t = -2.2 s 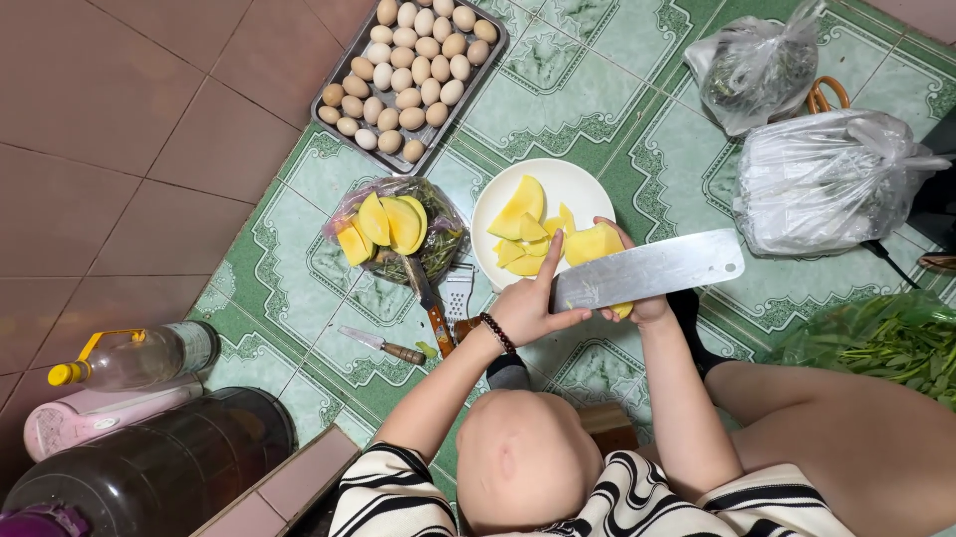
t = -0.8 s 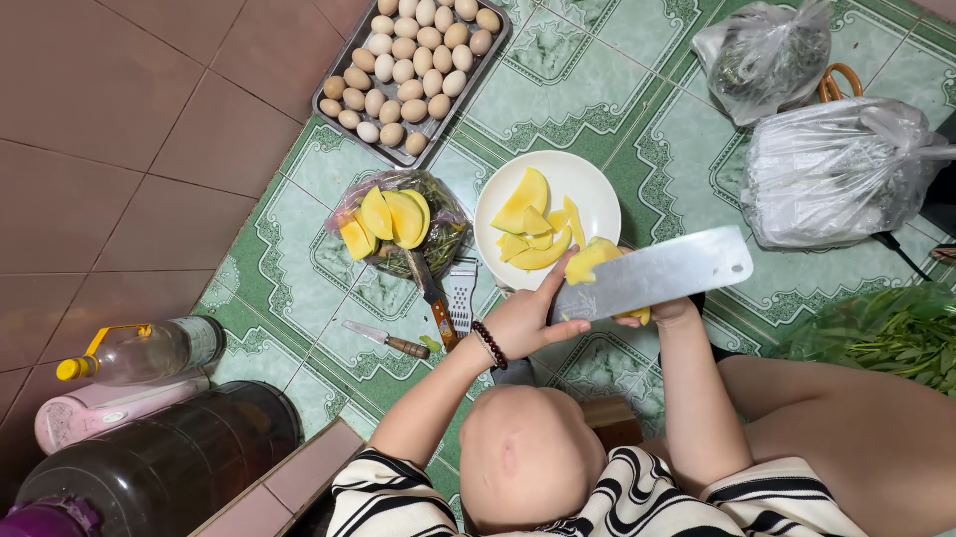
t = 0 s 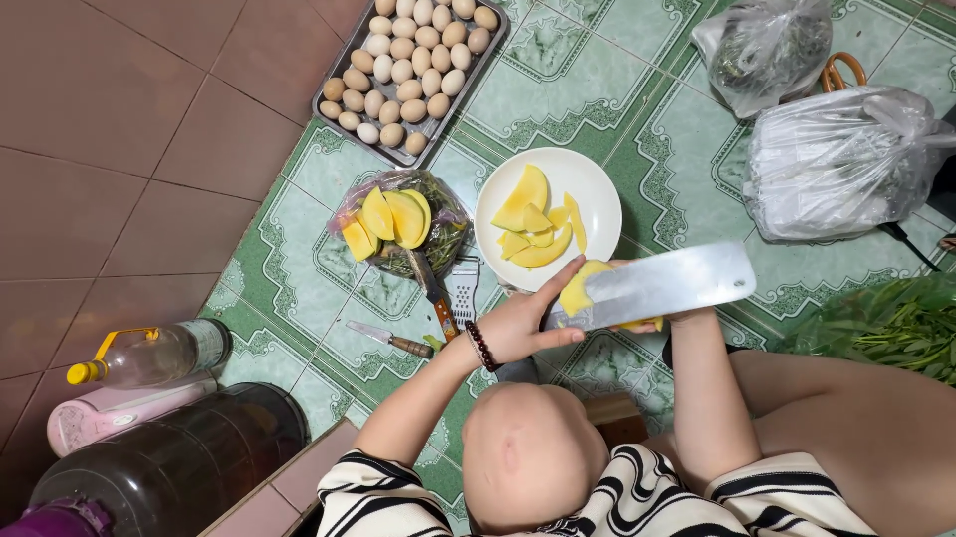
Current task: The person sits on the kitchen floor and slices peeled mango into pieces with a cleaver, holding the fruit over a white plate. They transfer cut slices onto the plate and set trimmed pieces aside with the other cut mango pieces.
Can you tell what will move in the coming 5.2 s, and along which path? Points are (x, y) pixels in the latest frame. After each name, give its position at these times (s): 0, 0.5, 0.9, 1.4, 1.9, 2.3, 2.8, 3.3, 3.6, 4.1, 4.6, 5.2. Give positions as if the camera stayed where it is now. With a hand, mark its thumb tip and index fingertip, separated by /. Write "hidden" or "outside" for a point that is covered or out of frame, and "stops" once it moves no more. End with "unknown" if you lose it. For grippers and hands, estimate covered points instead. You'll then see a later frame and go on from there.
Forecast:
steel cleaver with wooden handle: (627, 292) (614, 227) (537, 218) (572, 217) (566, 209) (568, 209) (631, 276) (636, 276) (631, 250) (621, 230) (633, 275) (633, 264)
peeled mango with pit: (609, 292) (608, 286) (609, 266) (624, 249) (622, 250) (622, 249) (601, 250) (597, 252) (592, 254) (606, 277) (597, 261) (593, 270)
small mango chunk: (578, 292) (574, 255) (563, 246) (552, 237) (548, 230) (563, 161) stops
left hand: (581, 340)/(576, 255) (583, 281)/(563, 228) (529, 224)/(543, 236) (561, 264)/(550, 241) (557, 257)/(545, 236) (559, 255)/(536, 205) (597, 312)/(562, 220) (601, 314)/(560, 226) (601, 300)/(555, 223) (598, 282)/(556, 219) (595, 313)/(569, 230) (599, 311)/(571, 235)
right hand: (637, 261)/(591, 275) (599, 267)/(590, 258) (614, 261)/(597, 249) (626, 249)/(613, 236) (622, 248)/(610, 238) (620, 246)/(610, 235) (602, 273)/(592, 249) (592, 285)/(593, 247) (591, 288)/(590, 264) (589, 281)/(596, 265) (587, 306)/(583, 233) (596, 313)/(590, 302)

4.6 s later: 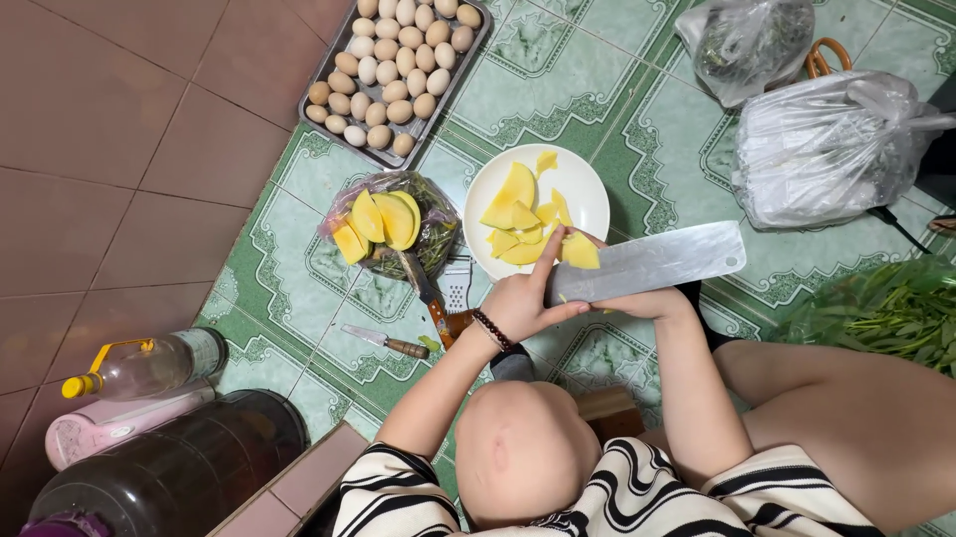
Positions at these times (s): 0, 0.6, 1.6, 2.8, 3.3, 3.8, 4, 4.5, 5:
steel cleaver with wooden handle: (621, 270) (622, 259) (593, 224) (543, 206) (599, 271) (608, 260) (613, 229) (583, 192) (531, 197)
peeled mango with pit: (586, 257) (584, 264) (586, 269) (601, 237) (573, 241) (574, 244) (584, 267) (580, 259) (615, 220)
left hand: (585, 310)/(556, 227) (589, 308)/(559, 231) (564, 273)/(558, 232) (530, 246)/(506, 217) (565, 307)/(539, 221) (574, 304)/(542, 223) (582, 284)/(544, 211) (574, 257)/(541, 207) (525, 239)/(507, 222)
right hand: (578, 303)/(571, 229) (588, 308)/(583, 297) (581, 297)/(570, 241) (590, 255)/(590, 219) (579, 266)/(569, 235) (582, 287)/(585, 252) (577, 282)/(584, 233) (566, 274)/(567, 237) (618, 225)/(608, 204)

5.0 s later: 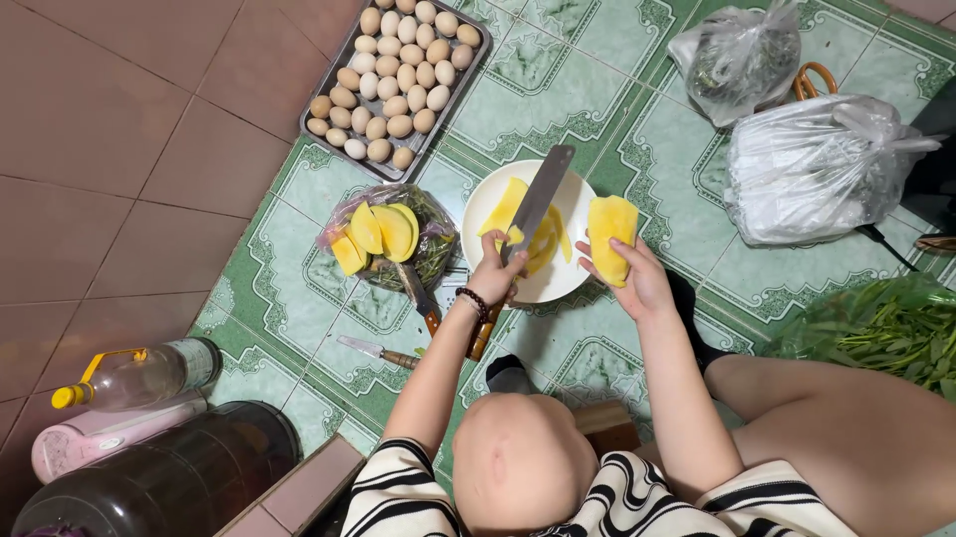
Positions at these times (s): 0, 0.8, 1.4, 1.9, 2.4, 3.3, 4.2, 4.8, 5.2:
steel cleaver with wooden handle: (529, 213) (555, 219) (613, 251) (611, 248) (586, 208) (568, 216) (534, 222) (506, 201) (340, 342)
peeled mango with pit: (611, 237) (614, 232) (575, 234) (566, 237) (585, 263) (576, 262) (631, 233) (545, 258) (388, 258)
left hand: (523, 254)/(505, 237) (543, 265)/(520, 224) (586, 296)/(530, 224) (584, 299)/(531, 225) (575, 266)/(531, 212) (565, 260)/(533, 224) (525, 245)/(516, 234) (517, 266)/(457, 214) (380, 352)/(333, 358)
right hand: (614, 242)/(605, 221) (617, 234)/(617, 220) (603, 242)/(599, 213) (590, 262)/(584, 230) (569, 272)/(576, 245) (562, 266)/(576, 234) (657, 236)/(633, 213) (563, 257)/(566, 238) (423, 254)/(425, 241)

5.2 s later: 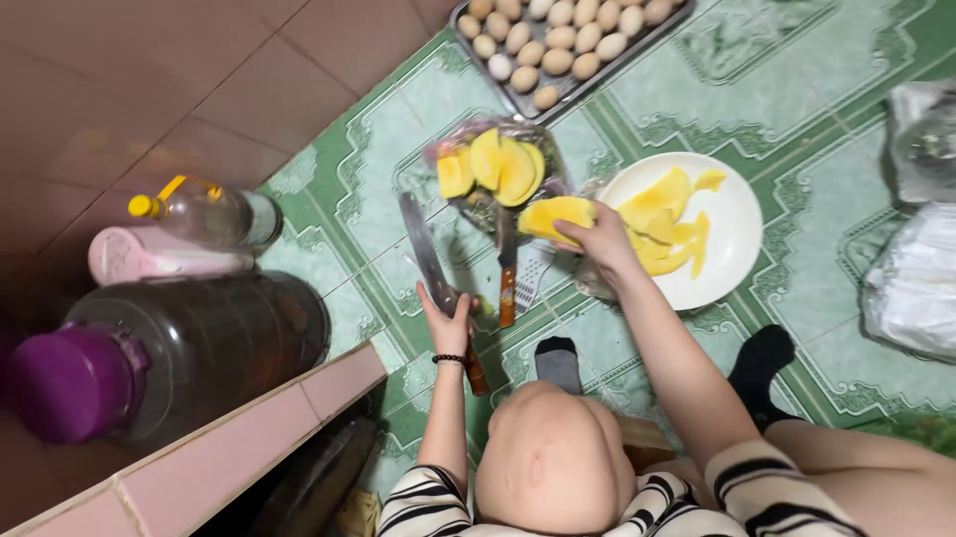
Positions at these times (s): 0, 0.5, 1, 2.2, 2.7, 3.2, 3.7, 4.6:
steel cleaver with wooden handle: (433, 272) (425, 272) (427, 267) (455, 143) (466, 133) (477, 174) (492, 222) (505, 256)
peeled mango with pit: (557, 219) (501, 219) (507, 233) stops
left hand: (468, 298)/(419, 283) (461, 311)/(417, 295) (460, 310)/(417, 291) (478, 184)/(424, 149) (473, 186)/(425, 142) (470, 225)/(428, 194) (478, 269)/(449, 231) (604, 290)/(621, 271)
right hand: (558, 224)/(561, 211) (517, 234)/(517, 229) (531, 234)/(537, 237) (704, 270)/(711, 258) (622, 217)/(657, 217) (611, 238)/(661, 211) (697, 246)/(704, 226) (676, 292)/(678, 248)

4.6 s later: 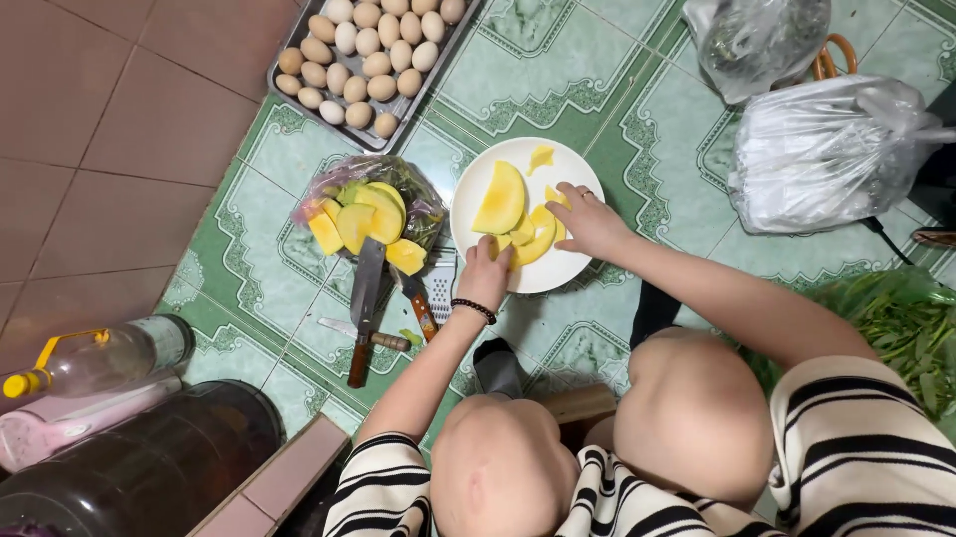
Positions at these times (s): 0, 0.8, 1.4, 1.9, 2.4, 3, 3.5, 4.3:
large half-moon mango slice: (500, 198) (500, 198) (500, 198) hidden hidden (477, 200) (469, 190) (469, 190)
thin mango strip: (557, 224) (557, 224) (547, 214) (544, 210) (561, 236) hidden hidden hidden
left hand: (502, 272)/(510, 248) (522, 239)/(525, 230) (518, 249)/(517, 240) (521, 197)/(532, 178) (519, 184)/(519, 156) (465, 235)/(462, 218) (482, 269)/(479, 258) (497, 167)/(486, 159)
right hand: (564, 247)/(547, 207) (548, 181)/(535, 172) (555, 239)/(555, 216) (564, 222)/(563, 213) (567, 246)/(571, 239) (558, 278)/(546, 261) (541, 195)/(534, 185) (496, 263)/(500, 255)

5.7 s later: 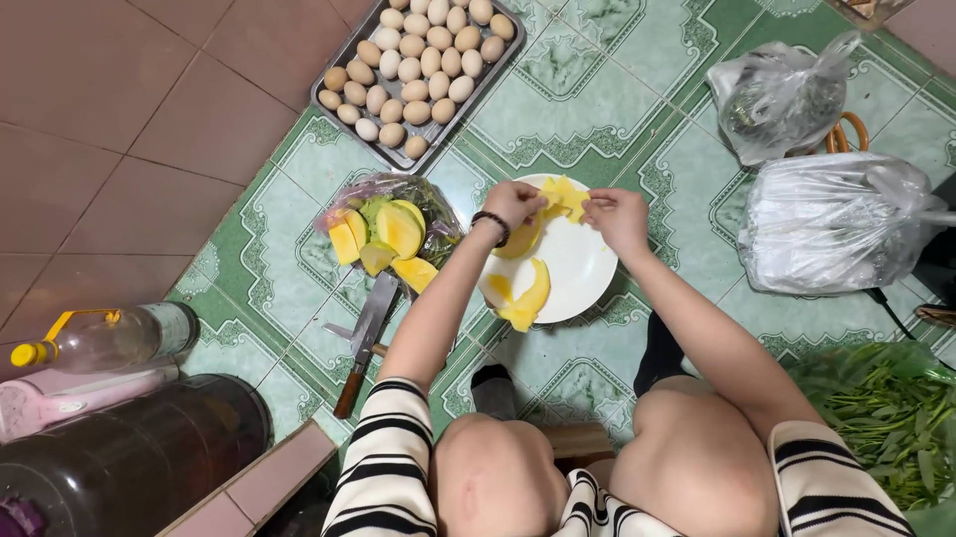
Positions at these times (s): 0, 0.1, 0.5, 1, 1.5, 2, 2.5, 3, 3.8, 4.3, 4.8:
curved mango slice: (533, 294) (533, 294) (533, 294) (534, 295) (536, 288) (536, 275) (536, 275) (536, 275) (566, 284) (539, 282) (536, 286)
left hand: (546, 200)/(541, 202) (559, 197)/(550, 200) (499, 251)/(501, 250) (509, 290)/(509, 270) (571, 212)/(571, 206) (535, 243)/(522, 213) (495, 241)/(491, 224) (494, 234)/(490, 223) (569, 290)/(565, 271) (541, 307)/(517, 285) (535, 252)/(537, 247)
right hand: (585, 203)/(588, 195) (584, 202)/(589, 193) (551, 236)/(554, 225) (560, 284)/(539, 282) (565, 286)/(555, 279) (562, 232)/(546, 212) (546, 260)/(526, 240) (570, 236)/(563, 226) (607, 234)/(611, 224) (553, 293)/(541, 274) (555, 297)/(545, 277)

